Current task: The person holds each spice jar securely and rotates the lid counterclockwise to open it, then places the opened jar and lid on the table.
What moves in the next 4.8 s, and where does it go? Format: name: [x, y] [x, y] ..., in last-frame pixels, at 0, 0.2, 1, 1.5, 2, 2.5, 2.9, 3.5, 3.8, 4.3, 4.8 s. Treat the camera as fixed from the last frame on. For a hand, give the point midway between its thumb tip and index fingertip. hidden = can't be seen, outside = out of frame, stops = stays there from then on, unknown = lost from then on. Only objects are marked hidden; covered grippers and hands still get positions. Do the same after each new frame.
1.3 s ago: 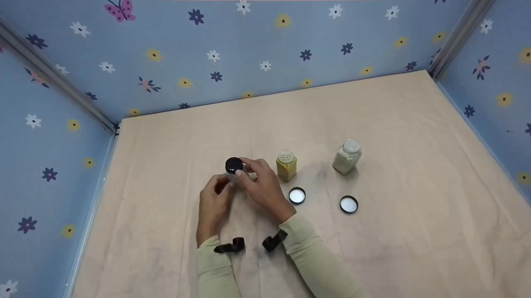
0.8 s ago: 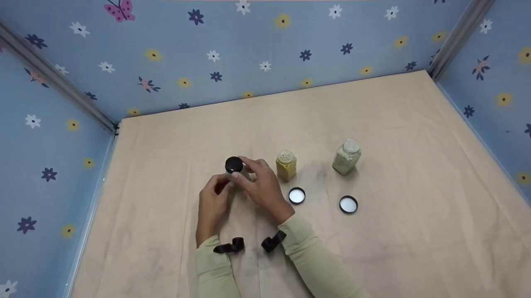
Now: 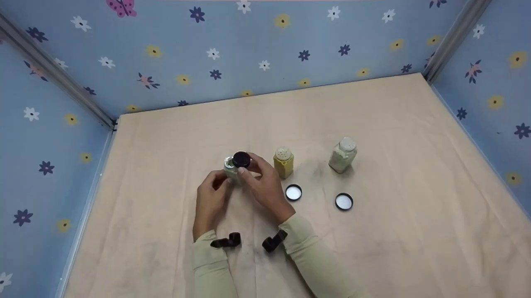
black jar lid with white lining: [241, 160] [242, 162] [251, 173] [253, 182] [251, 192] [250, 196] [250, 196] [246, 198] [245, 200] [244, 201] [241, 206]
right hand: [237, 158] [238, 160] [245, 170] [248, 179] [246, 188] [245, 194] [243, 194] [239, 194] [237, 194] [235, 195] [234, 200]

